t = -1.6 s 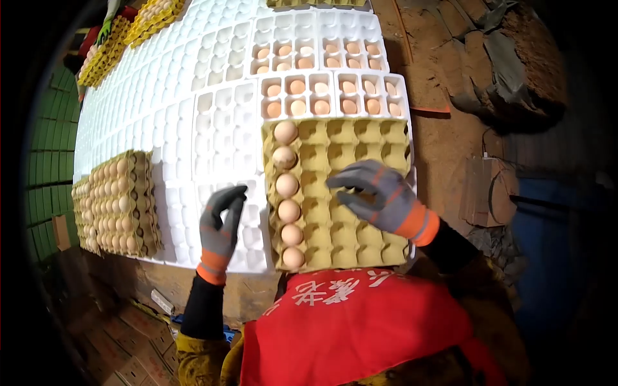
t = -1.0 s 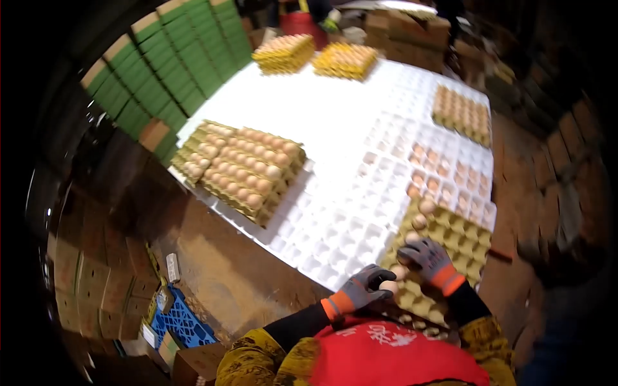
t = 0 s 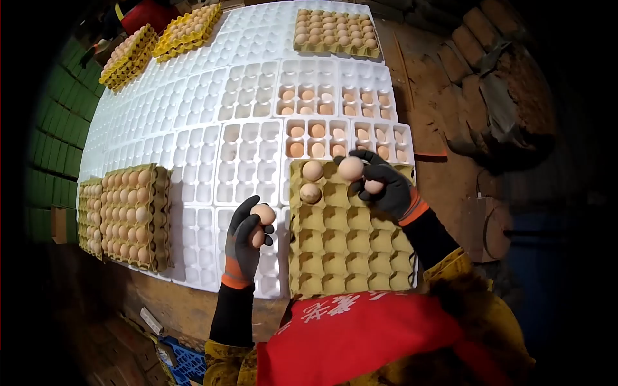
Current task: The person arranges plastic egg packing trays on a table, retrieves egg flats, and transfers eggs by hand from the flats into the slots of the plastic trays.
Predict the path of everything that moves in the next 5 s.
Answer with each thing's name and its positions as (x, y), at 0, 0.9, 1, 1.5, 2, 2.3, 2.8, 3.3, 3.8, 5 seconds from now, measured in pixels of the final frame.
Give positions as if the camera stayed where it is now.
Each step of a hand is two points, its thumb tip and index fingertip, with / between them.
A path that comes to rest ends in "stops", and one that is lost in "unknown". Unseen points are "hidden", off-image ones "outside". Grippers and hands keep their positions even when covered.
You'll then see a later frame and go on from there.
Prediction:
olive cardboard egg flat: (352, 230) (352, 230) (352, 230) (352, 230) (352, 230) (352, 230) (352, 230) (352, 225) (337, 205) (104, 210)
speckled egg: (310, 193) (310, 193) (310, 193) (310, 193) (310, 193) (310, 193) (310, 193) (429, 212) (415, 240) hidden
brown egg: (312, 171) (270, 127) (269, 127) (269, 134) (269, 134) (269, 134) (269, 134) (269, 134) hidden hidden
pair of brown eggs: (260, 224) (263, 152) (265, 152) (270, 163) (268, 164) (270, 162) (270, 162) (270, 162) hidden hidden
pair of brown eggs: (361, 177) (294, 129) (290, 127) (268, 112) (259, 119) (257, 99) (263, 107) (263, 107) hidden hidden
left hand: (253, 217)/(259, 199) (267, 152)/(255, 140) (267, 151)/(257, 139) (272, 175)/(263, 154) (270, 175)/(252, 157) (272, 176)/(253, 155) (264, 173)/(253, 159) (298, 253)/(282, 234) (267, 277)/(248, 253) (205, 350)/(207, 346)
right hand: (368, 167)/(350, 157) (276, 132)/(277, 118) (272, 132)/(273, 120) (257, 118)/(253, 116) (254, 143)/(255, 130) (255, 102)/(257, 87) (318, 185)/(317, 165) (433, 218)/(437, 203) (423, 251)/(411, 233) (176, 254)/(178, 249)

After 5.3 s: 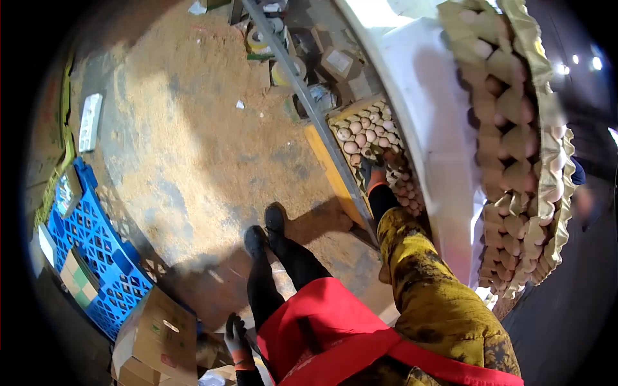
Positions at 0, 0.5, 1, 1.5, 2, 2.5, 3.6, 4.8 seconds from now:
left hand: (235, 322)/(233, 313) (310, 133)/(300, 103) outside outside outside (584, 225)/(577, 205) (541, 327)/(545, 323) (473, 352)/(479, 345)
right hand: (378, 160)/(370, 157) (390, 283)/(370, 242) unknown

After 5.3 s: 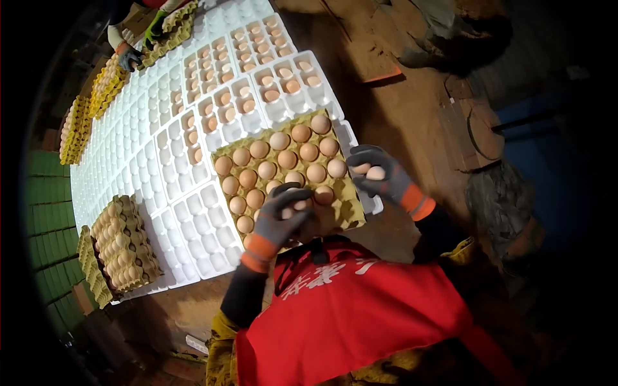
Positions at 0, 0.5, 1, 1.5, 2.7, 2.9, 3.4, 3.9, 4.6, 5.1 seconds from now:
olive cardboard egg flat: (287, 180) (287, 180) (287, 180) (287, 180) (287, 180) (285, 186) (289, 194) (281, 215) stops
handful of brown eggs: (369, 171) (327, 130) (301, 109) (283, 103) (298, 104) stops
handful of brown eggs: (295, 207) (291, 180) (262, 149) (240, 125) (235, 133) stops
handful of brown eggs: hidden hidden hidden hidden hidden hidden hidden hidden (347, 191) (317, 176)
handful of brown eggs: hidden hidden hidden hidden hidden hidden hidden hidden (272, 237) (254, 193)
left hand: (309, 213)/(308, 188) (292, 196)/(294, 178) (298, 181)/(305, 164) (245, 126)/(237, 112) (204, 198)/(203, 187) (227, 211)/(226, 203) (231, 220)/(229, 214) (222, 237)/(214, 225) (268, 243)/(271, 233) (266, 213)/(265, 189)
right hand: (357, 183)/(350, 159) (313, 138)/(314, 118) (287, 117)/(290, 98) (274, 104)/(277, 92) (322, 102)/(318, 90) (355, 164)/(353, 153) (351, 177)/(350, 167) (334, 213)/(342, 193) (324, 200)/(327, 173) (310, 206)/(305, 179)

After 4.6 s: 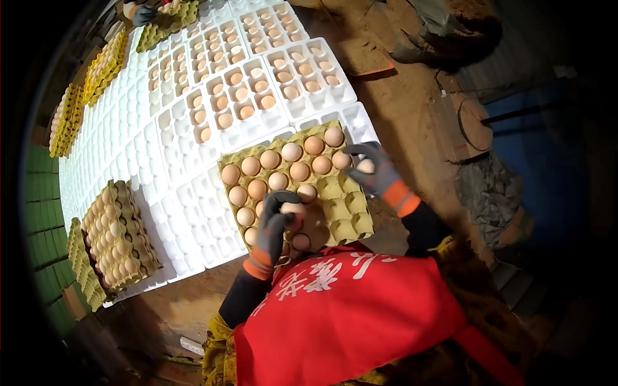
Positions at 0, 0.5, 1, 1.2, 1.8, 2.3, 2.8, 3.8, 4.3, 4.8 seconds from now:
handful of brown eggs: (365, 166) (336, 152) (321, 105) (309, 105) (319, 103) stops
handful of brown eggs: (293, 212) (272, 168) (269, 141) (262, 123) (253, 131) stops
handful of brown eggs: hidden hidden hidden hidden (321, 130) (352, 138) (329, 133) (289, 139) (196, 150) (179, 143)
handful of brown eggs: hidden hidden hidden hidden (280, 145) (260, 153) hidden hidden (190, 163) (193, 163)
left hand: (293, 216)/(296, 205) (287, 187)/(289, 161) (280, 149)/(266, 127) (270, 126)/(261, 111) (226, 129)/(223, 114) (257, 154)/(260, 137) (274, 165)/(276, 147) (241, 168)/(242, 162) (186, 170)/(176, 159) (152, 150)/(148, 143)
right hand: (347, 172)/(350, 147) (333, 179)/(329, 153) (318, 113)/(320, 90) (304, 104)/(303, 90) (335, 100)/(328, 81) (339, 141)/(335, 123) (329, 127)/(316, 112) (283, 149)/(283, 133) (194, 155)/(192, 146) (172, 133)/(162, 127)

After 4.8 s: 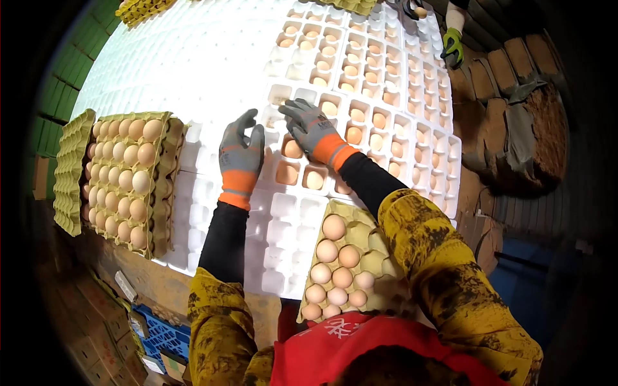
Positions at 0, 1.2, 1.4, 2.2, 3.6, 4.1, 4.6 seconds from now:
olive cardboard egg flat: (362, 265) (362, 265) (362, 265) (362, 265) (362, 265) (367, 262) (355, 190)
handful of brown eggs: (349, 256) (354, 260) (371, 249) (371, 270) (270, 124) (293, 132) hidden
handful of brown eggs: (327, 251) (331, 253) (329, 249) (322, 275) (285, 205) stops
left hand: (257, 128)/(255, 113) (333, 271)/(335, 252) (333, 261)/(332, 242) (325, 288)/(326, 269) (295, 291)/(287, 272) (310, 304)/(302, 288) (273, 240)/(269, 223)
right hand: (289, 125)/(281, 107) (352, 268)/(357, 248) (386, 247)/(371, 237) (374, 290)/(376, 273) (270, 128)/(264, 108) (425, 282)/(431, 269) (431, 233)/(432, 215)

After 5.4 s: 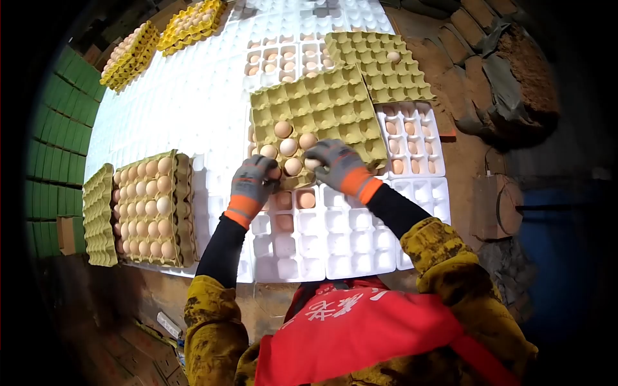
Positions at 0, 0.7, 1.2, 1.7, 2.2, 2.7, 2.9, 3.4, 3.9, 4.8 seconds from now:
olive cardboard egg flat: (317, 125) (317, 125) (317, 125) (317, 125) (317, 125) (317, 125) (317, 125) (317, 125) (315, 127) (91, 223)
handful of brown eggs: (310, 154) (332, 129) (325, 133) (415, 202) (420, 190) (420, 190) (420, 190) (420, 190) hidden hidden
handful of brown eggs: (274, 172) (232, 164) (264, 147) (368, 198) (354, 196) (349, 196) (349, 196) (349, 196) (349, 196) hidden
brown egg: (283, 129) (283, 129) (283, 129) (283, 129) (283, 129) (283, 129) (340, 156) (445, 213) hidden hidden
left hand: (272, 179)/(270, 161) (223, 153)/(235, 137) (265, 160)/(262, 141) (378, 211)/(378, 189) (339, 199)/(331, 174) (328, 199)/(330, 184) (330, 235)/(328, 214) (332, 238)/(330, 213) (263, 164)/(254, 158) (93, 255)/(94, 254)
right hand: (319, 166)/(311, 153) (326, 128)/(323, 108) (312, 142)/(318, 128) (410, 209)/(422, 193) (451, 181)/(455, 169) (382, 163)/(384, 140) (284, 142)/(276, 122) (443, 217)/(451, 205) (381, 148)/(384, 128) (191, 217)/(189, 196)

